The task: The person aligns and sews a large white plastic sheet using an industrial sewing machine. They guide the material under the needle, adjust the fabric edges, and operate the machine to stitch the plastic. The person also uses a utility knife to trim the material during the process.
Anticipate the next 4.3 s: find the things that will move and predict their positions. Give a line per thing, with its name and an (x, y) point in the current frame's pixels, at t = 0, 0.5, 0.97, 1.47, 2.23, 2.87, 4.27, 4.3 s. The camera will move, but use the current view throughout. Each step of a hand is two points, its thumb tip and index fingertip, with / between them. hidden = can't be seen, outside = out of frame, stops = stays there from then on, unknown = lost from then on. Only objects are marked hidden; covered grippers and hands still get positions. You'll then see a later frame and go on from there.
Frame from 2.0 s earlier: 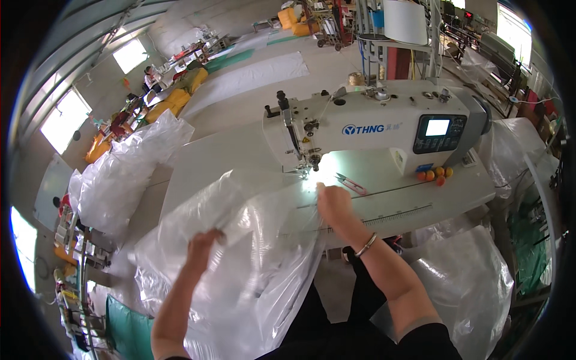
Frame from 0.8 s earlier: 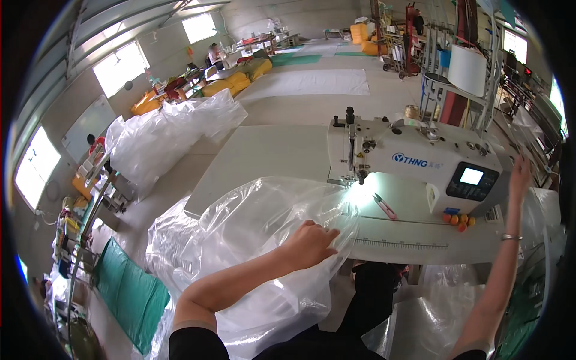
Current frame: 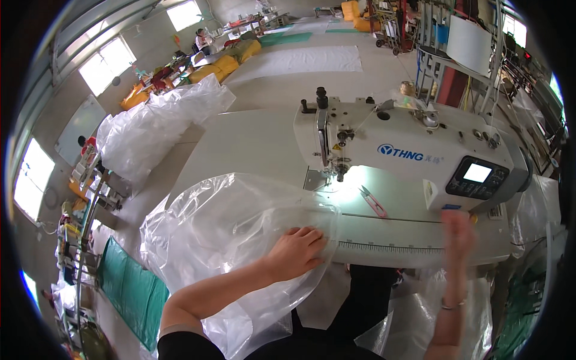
large translucent white plastic sheet: (241, 252) (239, 259) (229, 258) (232, 232) (237, 221) (236, 223) (245, 219) (245, 219)
left hand: (319, 260)/(324, 241) (300, 208)/(297, 200) (316, 203)/(310, 199) (321, 207)/(317, 181) (327, 199)/(323, 177) (325, 181)/(323, 176) (326, 180)/(329, 181) (326, 180)/(329, 181)
right hand: (449, 217)/(449, 213) (336, 211)/(333, 205) (332, 226)/(332, 219) (324, 227)/(326, 214) (323, 219)/(329, 211) (343, 238)/(347, 228) (340, 167)/(345, 173) (340, 168)/(345, 173)

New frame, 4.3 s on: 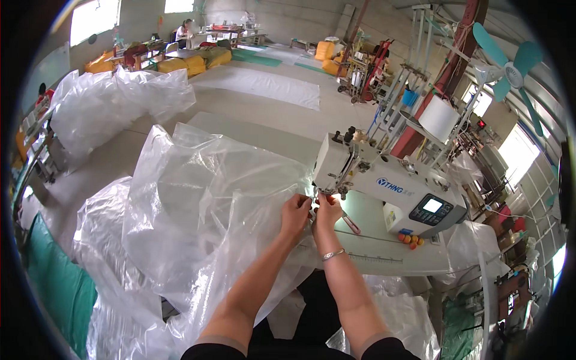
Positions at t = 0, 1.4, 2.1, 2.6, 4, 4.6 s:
pink thread snips: (351, 224) (351, 224) (351, 224) (351, 224) (341, 228) (323, 222)
left hand: (310, 200)/(310, 201) (311, 198)/(311, 197) (314, 225)/(313, 225) (310, 212)/(311, 209) stops
right hand: (320, 192)/(321, 197) (316, 207)/(317, 206) (314, 214)/(311, 215) (316, 243)/(314, 242) (342, 228)/(340, 223) (324, 226)/(324, 219)

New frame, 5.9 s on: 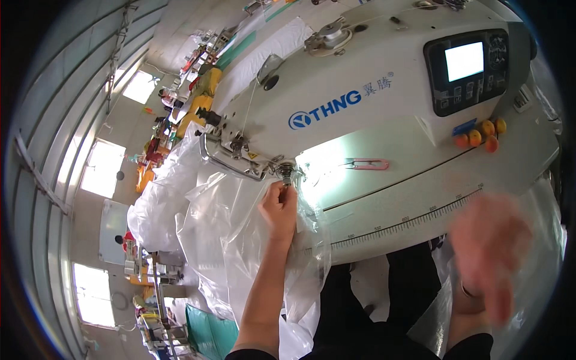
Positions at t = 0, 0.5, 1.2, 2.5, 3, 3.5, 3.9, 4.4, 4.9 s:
left hand: (290, 187)/(286, 188) (291, 184)/(288, 185) (285, 182)/(284, 183) (288, 174)/(287, 176) (289, 175)/(288, 173) (291, 176)/(291, 175) (291, 175)/(292, 175) (290, 174)/(291, 174) (286, 173)/(291, 177)
right hand: (461, 296)/(452, 272) (486, 350)/(482, 344) (332, 169)/(341, 177) (311, 169)/(316, 167) (304, 168)/(307, 161) (301, 169)/(303, 164) (308, 170)/(315, 172) (306, 171)/(307, 170) (303, 167)/(306, 166)

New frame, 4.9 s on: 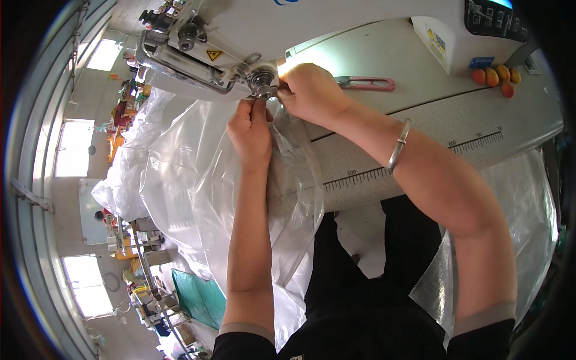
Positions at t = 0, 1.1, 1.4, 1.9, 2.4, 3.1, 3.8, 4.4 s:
right hand: (281, 91)/(286, 92) (280, 93)/(288, 93) (284, 93)/(303, 95) (292, 92)/(306, 95) (293, 90)/(303, 95) (290, 91)/(299, 98) (291, 90)/(302, 96) (285, 93)/(291, 98)

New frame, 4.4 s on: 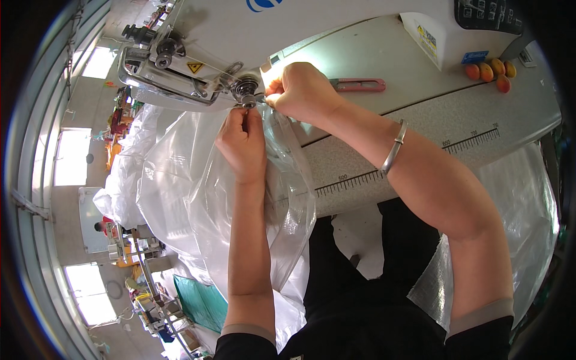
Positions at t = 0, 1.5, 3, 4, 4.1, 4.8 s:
left hand: (252, 109)/(250, 111) (269, 129)/(270, 121) (260, 117)/(257, 119) (259, 112)/(255, 122) (259, 111)/(255, 122) (263, 110)/(258, 127)
right hand: (275, 98)/(282, 102) (295, 119)/(297, 118) (286, 95)/(294, 97) stops

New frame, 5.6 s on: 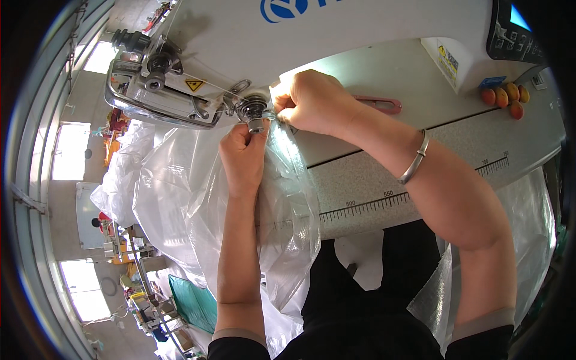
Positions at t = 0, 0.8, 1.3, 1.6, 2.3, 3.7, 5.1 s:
large translucent white plastic sheet: (214, 209) (214, 209) (217, 230) (221, 231) (224, 235) (229, 225) (235, 218)
left hand: (265, 121)/(260, 139) (271, 129)/(265, 126) (305, 171)/(306, 167) (305, 174)/(303, 171) (288, 202)/(286, 180) (289, 163)/(295, 146) (188, 183)/(180, 162)
right hand: (291, 113)/(297, 113) (296, 128)/(298, 124) (317, 228)/(327, 217) (306, 234)/(305, 225) (327, 232)/(330, 225) (305, 169)/(305, 151) (300, 143)/(303, 141)

